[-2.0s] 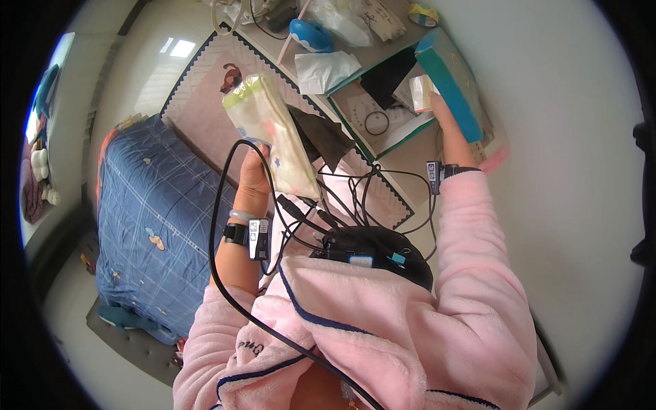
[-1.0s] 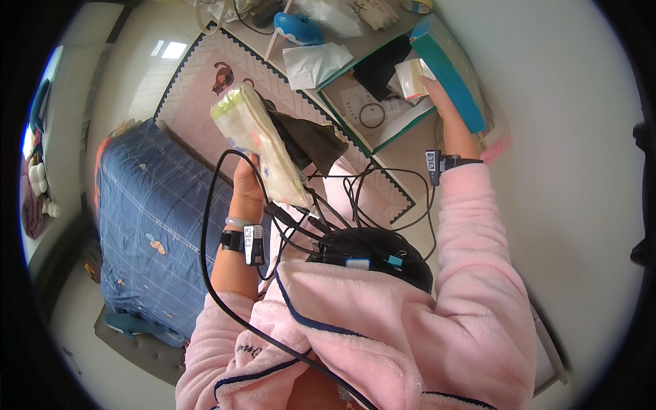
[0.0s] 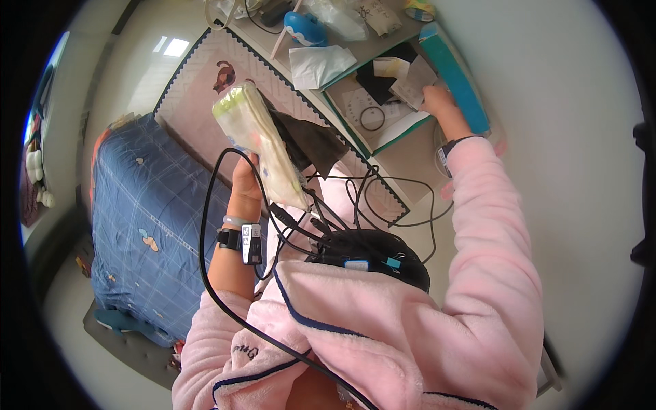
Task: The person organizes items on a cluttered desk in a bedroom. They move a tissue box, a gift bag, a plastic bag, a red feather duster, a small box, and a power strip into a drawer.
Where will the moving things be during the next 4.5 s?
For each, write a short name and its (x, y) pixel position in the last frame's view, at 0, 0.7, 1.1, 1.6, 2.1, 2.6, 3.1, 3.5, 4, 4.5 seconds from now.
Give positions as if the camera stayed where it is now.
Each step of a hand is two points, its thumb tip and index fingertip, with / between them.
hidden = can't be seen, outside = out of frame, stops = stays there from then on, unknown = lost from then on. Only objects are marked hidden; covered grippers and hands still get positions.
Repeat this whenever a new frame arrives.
packaged star-print towel with dark pouch: (272, 142) (275, 143) (274, 141) (266, 143) (263, 133) (259, 134) (261, 134) (261, 135) (262, 133) (259, 141)
teal box lid: (455, 78) (455, 78) (455, 78) (459, 79) (454, 100) (421, 104) (422, 108) (438, 99) (414, 107) (406, 106)
left hand: (247, 156)/(269, 136) (252, 159)/(271, 138) (248, 156)/(269, 136) (241, 155)/(260, 134) (237, 151)/(255, 128) (234, 150)/(251, 127) (238, 151)/(253, 126) (244, 151)/(254, 127) (242, 147)/(257, 123) (230, 158)/(260, 131)
right hand: (424, 102)/(426, 91) (444, 68)/(439, 63) (471, 105)/(467, 96) (484, 98)/(471, 95) (461, 120)/(452, 113) (425, 124)/(423, 117) (428, 125)/(425, 118) (439, 119)/(439, 112) (415, 131)/(419, 124) (412, 130)/(423, 130)

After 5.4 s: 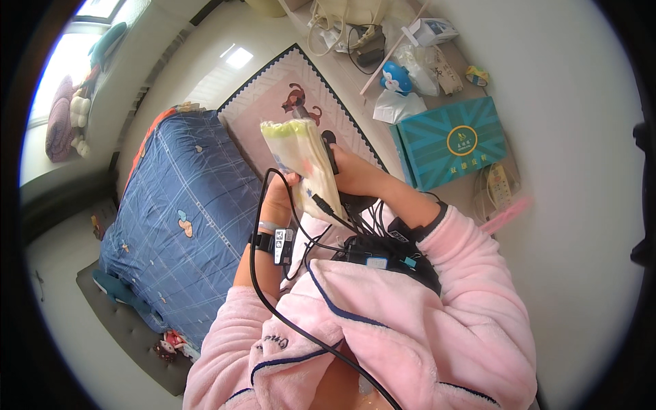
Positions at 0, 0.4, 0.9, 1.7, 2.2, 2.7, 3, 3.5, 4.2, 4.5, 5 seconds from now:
packaged star-print towel with dark pouch: (306, 167) (270, 165) (248, 168) (254, 129) (259, 101) (264, 91) (294, 76) (318, 71) (321, 81) (312, 71) (308, 56)
gray wooden drawer: hidden hidden hidden (354, 91) (354, 91) (308, 71) (287, 53) stops
left hand: (294, 174)/(306, 157) (267, 170)/(281, 161) (249, 170)/(268, 159) (242, 127)/(255, 124) (241, 99)/(254, 98) (249, 94)/(268, 92) (289, 86)/(301, 87) (324, 89)/(325, 88) (317, 96)/(303, 85) (311, 92)/(311, 88) (295, 63)/(299, 65)
right hand: (315, 180)/(324, 156) (277, 164)/(279, 153) (262, 186)/(269, 177) (360, 109)/(360, 109) (367, 111)/(372, 109) (329, 130)/(327, 127) (336, 120)/(324, 116) (333, 91)/(345, 90) (340, 98)/(363, 89) (320, 72)/(339, 66) (371, 22)/(391, 31)

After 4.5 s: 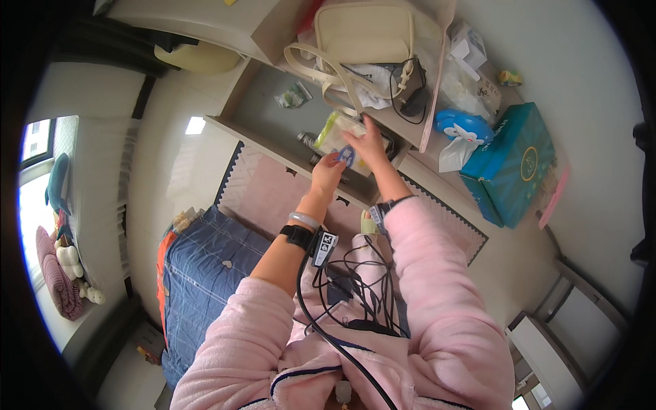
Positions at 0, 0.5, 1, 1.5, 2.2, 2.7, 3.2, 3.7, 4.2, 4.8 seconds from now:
cream handbag: (365, 36) (366, 34) (362, 34) (290, 134) (275, 103) (268, 99) (271, 81) stops
white socks: (371, 84) (371, 84) (371, 84) (371, 84) (371, 84) (371, 84) (371, 84) (340, 87) (350, 74) (357, 72)
clear package with orange label: hidden hidden hidden (372, 49) (372, 49) (372, 49) (372, 49) (372, 49) (377, 37) (371, 74)
left hand: (344, 161)/(337, 152) (322, 140)/(320, 136) (333, 82)/(316, 79) (271, 134)/(289, 124) (255, 133)/(258, 134) (251, 127)/(246, 127) (269, 134)/(265, 128) (322, 104)/(310, 101) (351, 96)/(330, 93) (304, 125)/(311, 124)
right hand: (344, 132)/(360, 114) (393, 51)/(415, 54) (395, 49)/(402, 47) (339, 147)/(350, 121) (301, 131)/(304, 131) (290, 126)/(292, 135) (321, 124)/(336, 112) (359, 101)/(369, 93) (393, 47)/(402, 36) (402, 104)/(394, 91)

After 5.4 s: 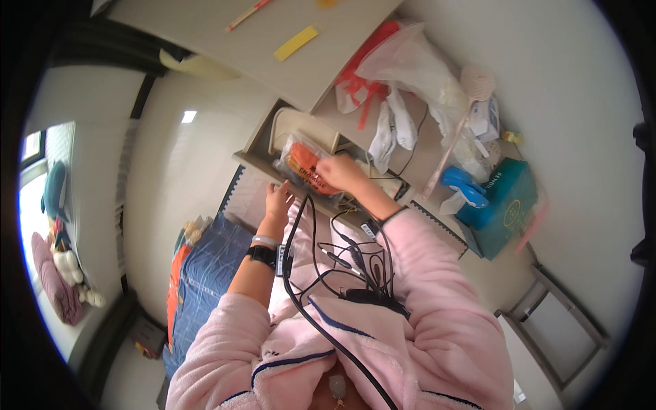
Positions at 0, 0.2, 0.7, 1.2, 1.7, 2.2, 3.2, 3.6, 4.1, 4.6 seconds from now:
gray wooden drawer: (313, 179) (315, 179) (316, 177) (312, 177) (323, 180) (331, 174) (386, 175) stops
white socks: (391, 128) (391, 128) (399, 124) (400, 179) (354, 205) (380, 198) hidden hidden hidden hidden
clear package with orange label: (310, 167) (322, 163) (322, 163) (322, 163) (322, 163) (322, 163) hidden hidden hidden hidden
white plastic bag with yellow print: (422, 74) (422, 74) (422, 74) (422, 74) (422, 74) (422, 74) (523, 83) (541, 107) (520, 151) (467, 320)
left hand: (287, 182)/(281, 180) (288, 182)/(284, 181) (290, 181)/(286, 179) (292, 185)/(282, 176) (299, 186)/(288, 181) (306, 168)/(298, 164) (388, 132)/(370, 115) (436, 63)/(428, 52) (374, 89)/(378, 95) (431, 351)/(406, 291)
right hand: (327, 166)/(325, 162) (414, 108)/(416, 105) (404, 130)/(410, 121) (406, 186)/(401, 178) (355, 215)/(352, 214) (417, 130)/(438, 115) (562, 100)/(550, 82) (588, 131)/(580, 108) (565, 175)/(566, 153) (395, 313)/(379, 335)

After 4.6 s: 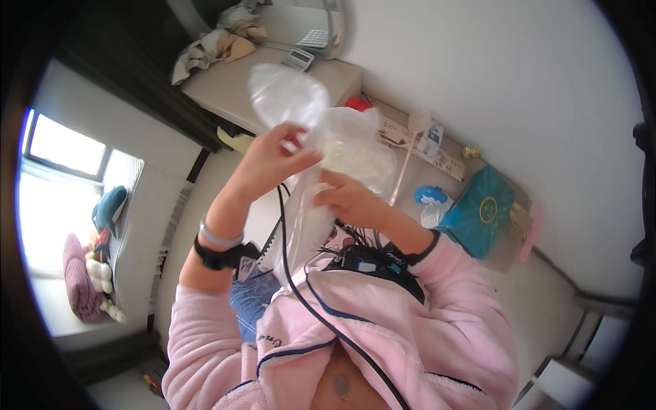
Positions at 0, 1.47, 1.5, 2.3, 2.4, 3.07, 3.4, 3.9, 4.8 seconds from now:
white plastic bag with yellow print: (328, 149) (201, 197) (201, 195) (224, 194) (224, 193) (226, 210) (234, 200) (232, 187) (231, 198)
pink fly swatter: (409, 152) (414, 158) (413, 156) (291, 84) (272, 83) (267, 90) stops
red feather duster in calligraphy sleeve: (395, 133) (395, 133) (395, 133) (395, 133) (395, 133) (375, 132) (378, 135) (415, 70) (391, 47)
left hand: (310, 154)/(303, 141) (185, 217)/(186, 221) (185, 216)/(187, 219) (206, 218)/(206, 220) (206, 222)/(207, 223) (216, 238)/(216, 238) (219, 226)/(219, 227) (219, 214)/(217, 212) (219, 232)/(218, 231)
right hand: (332, 208)/(314, 204) (398, 181)/(403, 184) (396, 180)/(400, 183) (315, 114)/(321, 112) (294, 111)/(300, 110) (381, 121)/(388, 109) (387, 140)/(395, 127) (410, 85)/(417, 71) (390, 43)/(393, 38)

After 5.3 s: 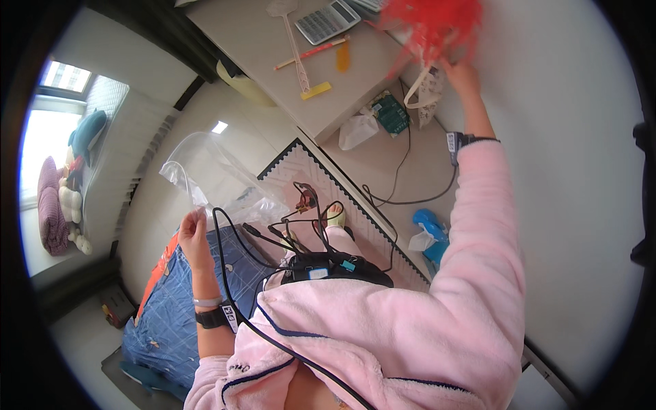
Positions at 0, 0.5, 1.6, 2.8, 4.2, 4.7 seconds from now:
white plastic bag with yellow print: (217, 179) (222, 179) (225, 171) (240, 178) (257, 177) (253, 173)
red feather duster in calligraphy sleeve: (433, 53) (362, 63) (427, 80) (421, 86) stops
crumpled white tissue: (358, 130) (358, 130) (358, 130) (368, 123) (251, 176) (253, 179)
left hand: (200, 216)/(199, 211) (202, 215)/(201, 212) (206, 212)/(206, 209) (221, 215)/(221, 213) (235, 214)/(234, 213) (234, 206)/(233, 206)
right hand: (436, 58)/(452, 68) (400, 87)/(416, 79) (426, 116)/(443, 108) (381, 126)/(378, 120) (388, 123)/(409, 109) (414, 132)/(414, 129)

